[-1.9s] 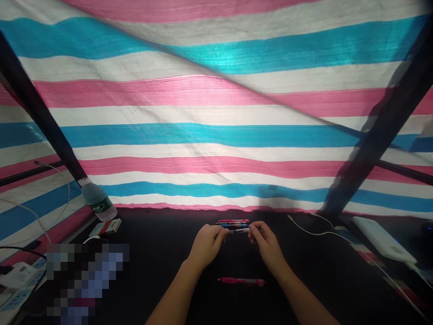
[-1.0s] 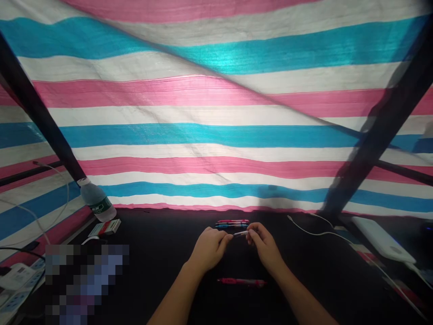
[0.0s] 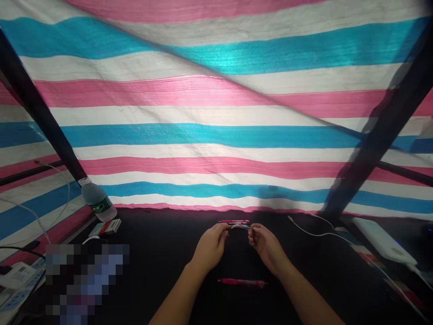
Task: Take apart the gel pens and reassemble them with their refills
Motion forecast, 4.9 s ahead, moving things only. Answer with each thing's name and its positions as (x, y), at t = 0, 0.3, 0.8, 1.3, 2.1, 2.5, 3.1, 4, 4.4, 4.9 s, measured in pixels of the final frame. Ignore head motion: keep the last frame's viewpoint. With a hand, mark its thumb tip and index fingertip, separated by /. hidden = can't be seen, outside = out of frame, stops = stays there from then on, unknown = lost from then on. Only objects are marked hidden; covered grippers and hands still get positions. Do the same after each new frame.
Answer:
black gel pen: (241, 227) (246, 229) (243, 234) (244, 235) (240, 228) (240, 231) (239, 238) (239, 236) (238, 237) (241, 234)
black pen's ink refill: hidden (217, 224) (225, 233) (224, 234) (220, 229) (222, 229) (225, 231) (225, 230) (224, 224) (228, 236)
left hand: (226, 233)/(232, 230) (229, 225)/(227, 230) (236, 236)/(236, 240) (235, 236)/(235, 238) (232, 230)/(231, 234) (234, 232)/(232, 235) (237, 235)/(235, 240) (236, 233)/(233, 239) (230, 229)/(235, 227) (235, 240)/(231, 235)
right hand: (253, 228)/(252, 228) (251, 227)/(250, 228) (246, 232)/(248, 232) (253, 228)/(252, 228) (246, 228)/(247, 237) (244, 229)/(246, 239) (240, 234)/(241, 243) (246, 228)/(244, 235) (240, 240)/(238, 238) (249, 229)/(246, 233)

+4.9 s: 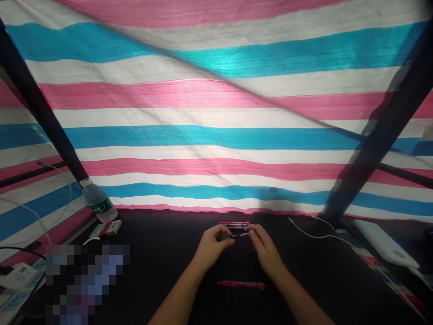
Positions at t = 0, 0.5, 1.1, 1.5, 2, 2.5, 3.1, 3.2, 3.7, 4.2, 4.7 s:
black gel pen: (242, 236) (236, 240) (235, 240) (236, 241) (237, 251) (241, 244) (237, 239) (237, 239) (238, 238) (233, 229) (232, 228)
left hand: (235, 242)/(232, 237) (238, 240)/(235, 235) (217, 220)/(216, 219) (223, 227)/(222, 222) (236, 235)/(236, 236) (223, 223)/(224, 222) (227, 226)/(228, 226) (228, 227)/(230, 228) (237, 235)/(236, 235) (229, 228)/(228, 226) (229, 228)/(228, 227)
right hand: (250, 231)/(246, 235) (236, 247)/(235, 251) (236, 245)/(235, 248) (238, 245)/(236, 249) (236, 246)/(235, 251) (241, 239)/(241, 245) (239, 241)/(239, 245) (239, 241)/(239, 245) (238, 241)/(238, 242) (237, 247)/(234, 233) (240, 248)/(235, 232)

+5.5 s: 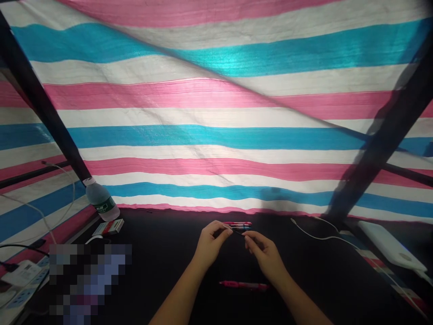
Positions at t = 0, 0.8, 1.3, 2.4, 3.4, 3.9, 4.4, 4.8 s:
black gel pen: (237, 233) (233, 236) (237, 237) (239, 239) stops
left hand: (231, 230)/(231, 231) (224, 234)/(228, 230) (230, 242)/(240, 232) (229, 241)/(239, 234) (235, 244)/(238, 242) stops
right hand: (246, 237)/(241, 236) (245, 240)/(241, 241) (245, 246)/(240, 231) (244, 242)/(237, 227) (241, 243)/(239, 244) (242, 240)/(243, 246) (243, 239)/(243, 246) (243, 242)/(241, 242)

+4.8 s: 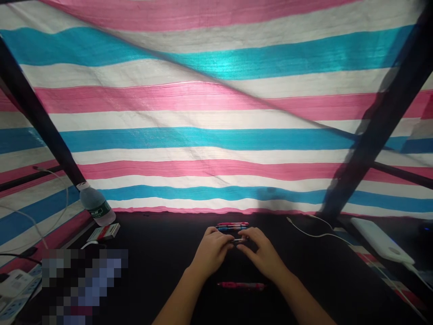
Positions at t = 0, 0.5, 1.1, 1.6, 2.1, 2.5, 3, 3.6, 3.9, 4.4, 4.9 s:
black gel pen: (237, 241) (237, 246) (236, 255) (240, 275) (244, 278) (246, 277) (239, 276) stops
blue gel pen: (232, 228) (232, 228) (232, 228) (232, 228) (232, 228) (231, 229) (233, 235) (242, 236) (242, 237) (241, 236) (241, 239)
left hand: (234, 246)/(238, 241) (235, 248)/(239, 246) (234, 260)/(237, 256) (243, 293)/(238, 275) (239, 292)/(240, 280) (243, 286)/(242, 278) (223, 233)/(226, 223) (229, 241)/(232, 232) (228, 236)/(232, 234) (228, 235)/(229, 237) (230, 240)/(231, 237)
right hand: (240, 243)/(239, 242) (239, 243)/(240, 251) (238, 250)/(242, 261) (245, 275)/(243, 275) (245, 239)/(239, 224) (245, 239)/(239, 230) (245, 233)/(241, 236) (253, 223)/(250, 231) (246, 228)/(247, 239) (245, 231)/(247, 239) (243, 233)/(245, 239)

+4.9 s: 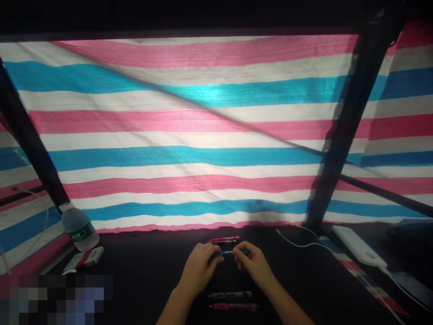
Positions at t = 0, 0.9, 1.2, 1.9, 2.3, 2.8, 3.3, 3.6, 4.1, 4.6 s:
blue gel pen: (228, 254) (228, 255) (229, 254) (234, 245) (233, 252) (233, 252) (236, 248) (233, 251) (232, 247) (232, 246)
blue pen's ink refill: hidden hidden hidden (209, 242) (211, 250) (215, 255) (212, 252) (211, 248) (209, 247) (208, 246)
left hand: (221, 257)/(222, 253) (220, 257)/(224, 262) (221, 258)/(224, 258) (216, 240)/(217, 250) (227, 250)/(228, 253) (230, 256)/(230, 258) (227, 253)/(226, 253) (228, 251)/(228, 255) (224, 248)/(224, 249) (222, 247)/(222, 248)
right hand: (234, 248)/(236, 255) (230, 253)/(230, 254) (230, 251)/(230, 253) (238, 243)/(237, 245) (232, 249)/(234, 250) (235, 249)/(234, 247) (243, 242)/(239, 242) (234, 253)/(230, 251) (235, 245)/(234, 247) (237, 244)/(235, 246)

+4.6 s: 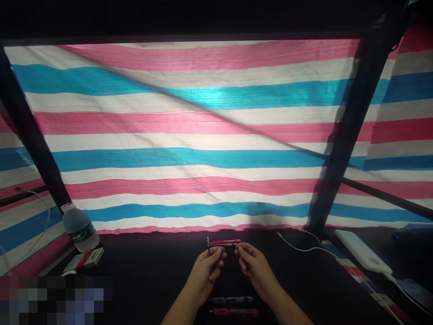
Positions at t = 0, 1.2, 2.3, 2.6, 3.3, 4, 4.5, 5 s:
blue gel pen: (233, 249) (233, 255) (236, 254) (235, 254) (235, 251) (232, 253) (230, 259) (233, 257)
blue pen's ink refill: (208, 249) (214, 250) (215, 250) (213, 249) (214, 248) (215, 248) (216, 247) (222, 260)
left hand: (223, 250)/(223, 251) (228, 252)/(227, 255) (227, 253)/(226, 256) (227, 252)/(226, 255) (227, 250)/(225, 255) (227, 250)/(226, 255) (224, 250)/(228, 244) (227, 264)/(229, 260)
right hand: (238, 247)/(236, 249) (234, 252)/(234, 256) (245, 244)/(240, 253) (240, 247)/(236, 254) (240, 245)/(237, 251) (239, 248)/(235, 254) (231, 260)/(228, 259) (241, 249)/(237, 252)

